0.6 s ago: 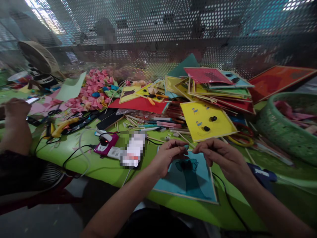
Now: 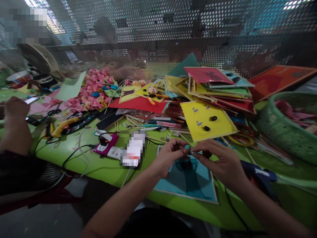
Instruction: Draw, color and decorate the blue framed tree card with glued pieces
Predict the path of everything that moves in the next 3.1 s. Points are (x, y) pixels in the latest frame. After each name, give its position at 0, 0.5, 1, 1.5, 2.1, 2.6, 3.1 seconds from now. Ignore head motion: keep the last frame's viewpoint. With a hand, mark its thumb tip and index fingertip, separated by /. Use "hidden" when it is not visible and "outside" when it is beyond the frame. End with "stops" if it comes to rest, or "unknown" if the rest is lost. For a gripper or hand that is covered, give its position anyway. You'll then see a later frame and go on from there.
small round shell-like piece: (187, 148) (189, 147) (187, 147) (179, 140) (178, 139) (177, 139) (175, 138)
left hand: (193, 150)/(186, 145) (192, 149)/(188, 146) (189, 148)/(187, 144) (179, 141)/(179, 136) (177, 141)/(178, 137) (176, 141)/(177, 137) (174, 139)/(176, 136)
right hand: (195, 152)/(193, 153) (201, 150)/(202, 151) (188, 215)/(201, 225) (199, 175)/(195, 174) (194, 197)/(192, 200) (180, 188)/(173, 185) (180, 183)/(179, 187)

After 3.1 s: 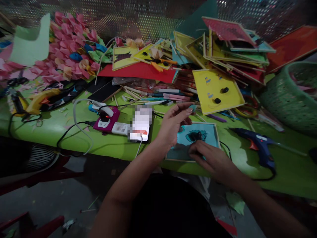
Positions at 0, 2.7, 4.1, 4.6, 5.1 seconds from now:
small round shell-like piece: (193, 108) (196, 107) (203, 115) stops
blue hot glue gun: (258, 142) hidden (239, 124) (232, 126) (231, 125)
left hand: (193, 109)/(193, 106) (198, 110)/(195, 104) (210, 115)/(199, 113) stops

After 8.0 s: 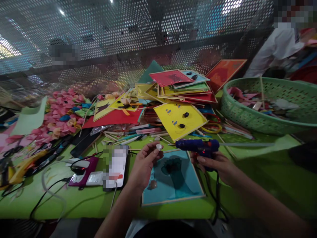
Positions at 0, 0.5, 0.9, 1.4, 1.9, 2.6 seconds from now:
blue hot glue gun: (202, 147) (198, 156) (200, 153) stops
left hand: (160, 149)/(157, 144) (160, 149)/(158, 144) (161, 149)/(159, 144) (160, 149)/(158, 144) (162, 151)/(159, 145) (165, 153)/(163, 147)
right hand: (197, 158)/(191, 157) (195, 167)/(189, 164) (195, 163)/(190, 162) (195, 160)/(191, 159) (195, 161)/(192, 160) (194, 161)/(191, 162)

